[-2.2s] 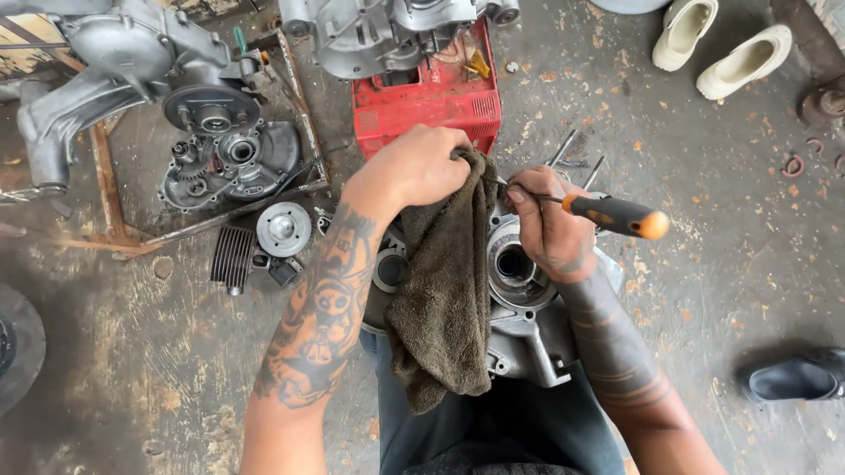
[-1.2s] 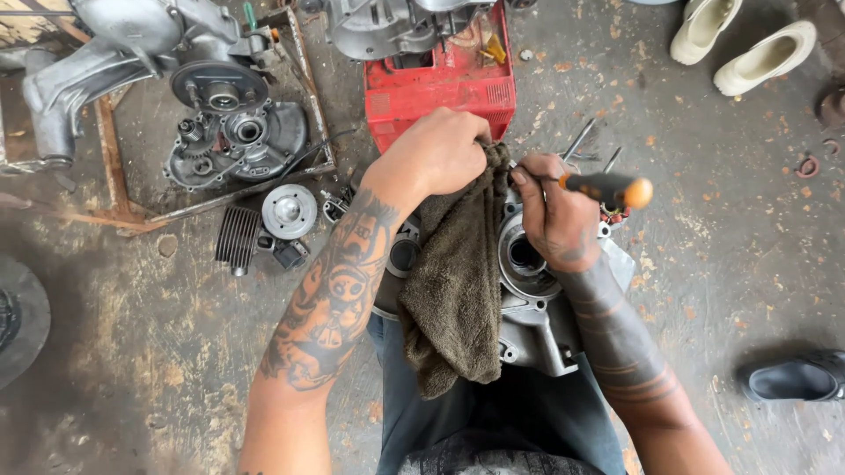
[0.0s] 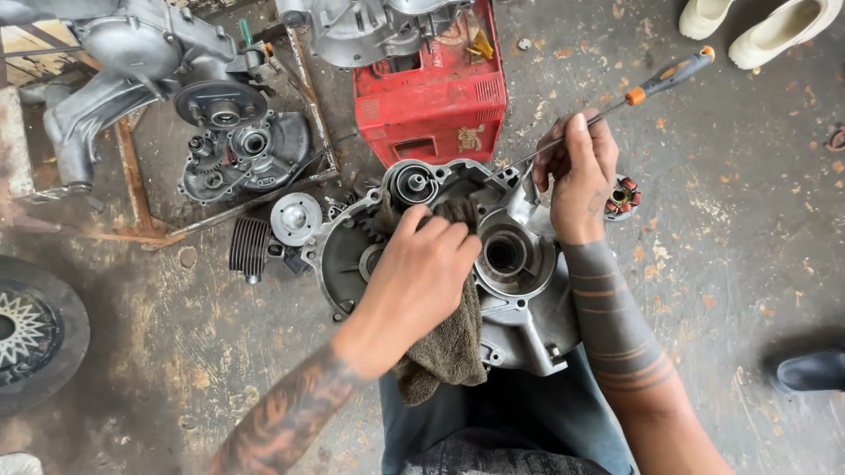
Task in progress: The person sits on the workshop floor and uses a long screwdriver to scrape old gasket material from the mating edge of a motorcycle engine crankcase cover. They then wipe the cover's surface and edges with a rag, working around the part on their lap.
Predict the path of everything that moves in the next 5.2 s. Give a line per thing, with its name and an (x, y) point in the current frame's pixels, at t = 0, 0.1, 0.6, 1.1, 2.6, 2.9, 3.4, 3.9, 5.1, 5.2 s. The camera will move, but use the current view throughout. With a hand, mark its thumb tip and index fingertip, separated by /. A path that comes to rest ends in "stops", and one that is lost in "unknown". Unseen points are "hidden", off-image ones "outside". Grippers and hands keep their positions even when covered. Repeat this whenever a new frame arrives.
silver crankcase cover with two long studs: (473, 261) (474, 261) (465, 253) (465, 245) (464, 248) (461, 247) (457, 246) (457, 247) (462, 242) (469, 242)
olive-brown rag: (442, 323) (448, 321) (453, 313) (461, 306) (464, 312) (465, 311) (465, 313) (462, 310) (447, 273) (449, 274)
long screwdriver with black and orange handle: (627, 100) (622, 102) (601, 123) (614, 134) (580, 126) (611, 121) (556, 157) (593, 128) (630, 109) (646, 115)
left hand: (455, 252)/(471, 244) (452, 261)/(468, 253) (455, 262)/(467, 260) (460, 271)/(465, 253) (441, 294)/(448, 301) (440, 296)/(446, 302) (444, 295)/(444, 297) (440, 282)/(442, 284) (534, 304)/(542, 270) (527, 302)/(541, 277)
right hand: (582, 117)/(560, 136) (574, 120)/(552, 139) (535, 132)/(523, 142) (537, 144)/(528, 143) (516, 162)/(506, 182) (545, 143)/(525, 165) (500, 165)/(497, 165) (522, 153)/(508, 165) (578, 134)/(552, 149) (592, 135)/(564, 150)

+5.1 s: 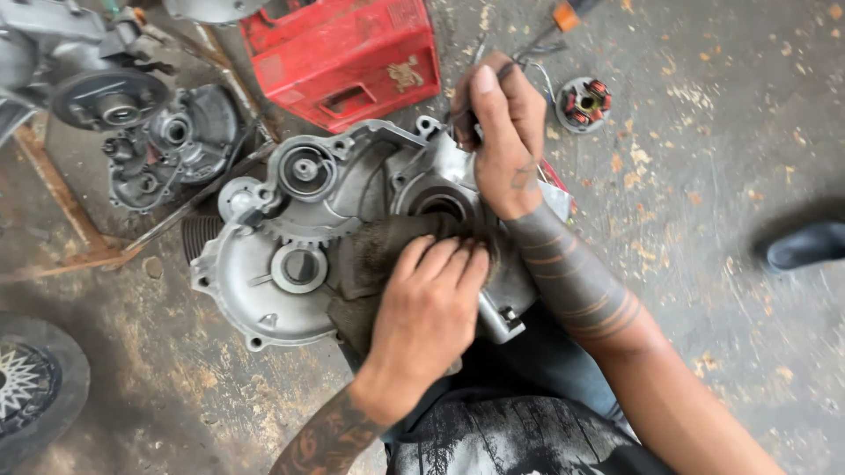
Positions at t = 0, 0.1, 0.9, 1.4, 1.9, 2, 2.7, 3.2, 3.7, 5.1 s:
silver crankcase cover with two long studs: (383, 235) (389, 233) (398, 234) (392, 240) (389, 233) (393, 233) (406, 235) (502, 219) (785, 238) (672, 241)
olive-brown rag: (376, 270) (373, 273) (374, 279) (417, 326) (421, 329) (374, 352) (411, 307) stops
long screwdriver with black and orange handle: (548, 29) (569, 33) (628, 141) (631, 143) (647, 176) (644, 180) (642, 173) outside outside (717, 209)
left hand: (482, 283)/(484, 245) (474, 283)/(485, 252) (507, 291)/(516, 270) (550, 358)/(557, 320) (425, 401)/(432, 377) (321, 419)/(323, 381) (271, 279)/(280, 255) (333, 303)/(347, 293) (535, 245)/(548, 239) (564, 250)/(575, 232)
right hand: (489, 76)/(466, 100) (506, 74)/(479, 99) (575, 140)/(546, 142) (583, 146)/(553, 147) (592, 161)/(564, 153) (591, 164)/(563, 154) (591, 157)/(568, 158) (803, 111)/(752, 113) outside (746, 210)/(748, 212)

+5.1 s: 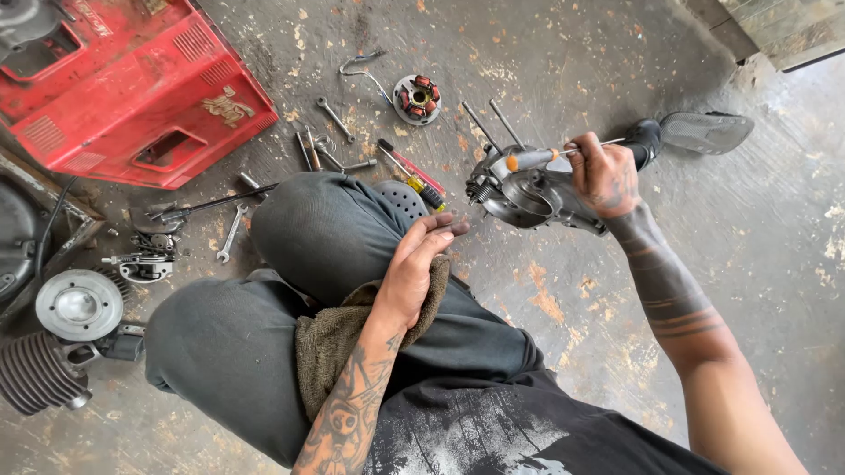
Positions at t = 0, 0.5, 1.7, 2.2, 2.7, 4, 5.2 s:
silver crankcase cover with two long studs: (535, 191) (527, 155) (531, 130) (523, 117) (507, 99) (530, 102) (530, 102)
olive-brown rag: (337, 343) (337, 343) (337, 343) (337, 343) (337, 343) (337, 352) (285, 275)
long screwdriver with black and orange handle: (554, 153) (532, 88) (549, 28) (519, 38) (503, 21) (383, 172) hidden
left hand: (450, 235)/(454, 214) (438, 245)/(448, 216) (419, 258)/(431, 221) (442, 222)/(438, 185) (446, 194)/(444, 167) (265, 319)/(286, 281) (135, 196)/(110, 157)
right hand: (574, 146)/(576, 147) (543, 78)/(550, 78) (552, 23)/(558, 32) (520, 26)/(527, 31) (507, 10)/(512, 12) (393, 182)/(394, 189) (235, 233)/(189, 204)

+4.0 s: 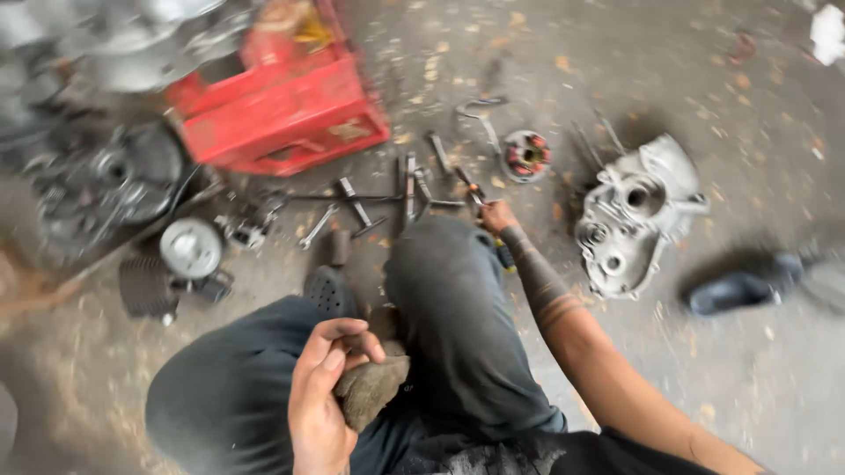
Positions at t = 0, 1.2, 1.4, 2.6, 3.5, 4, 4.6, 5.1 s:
olive-brown rag: (372, 385) (352, 307) (346, 252) (344, 278) (252, 283) (279, 260) (303, 178) (345, 117)
long screwdriver with black and orange handle: (475, 191) hidden hidden hidden hidden hidden (455, 189) (455, 189)
left hand: (335, 362)/(362, 332) (283, 229)/(280, 199) (223, 214)/(210, 182) (295, 305)/(279, 258) (159, 353)/(194, 321) (222, 229)/(254, 186) (262, 87)/(195, 3) (270, 36)/outside
right hand: (480, 211)/(478, 217) (336, 251)/(313, 216) (324, 207)/(313, 181) (354, 62)/(339, 84) (244, 177)/(240, 149) (255, 204)/(262, 148) (330, 136)/(306, 61) (373, 91)/(358, 11)

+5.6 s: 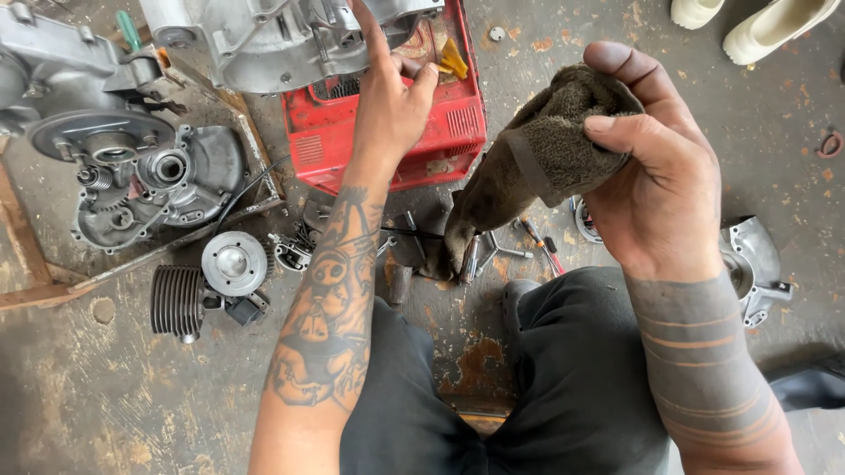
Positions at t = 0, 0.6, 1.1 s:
left hand: (424, 66)/outside (426, 56)/(335, 4) (449, 74)/(375, 5)

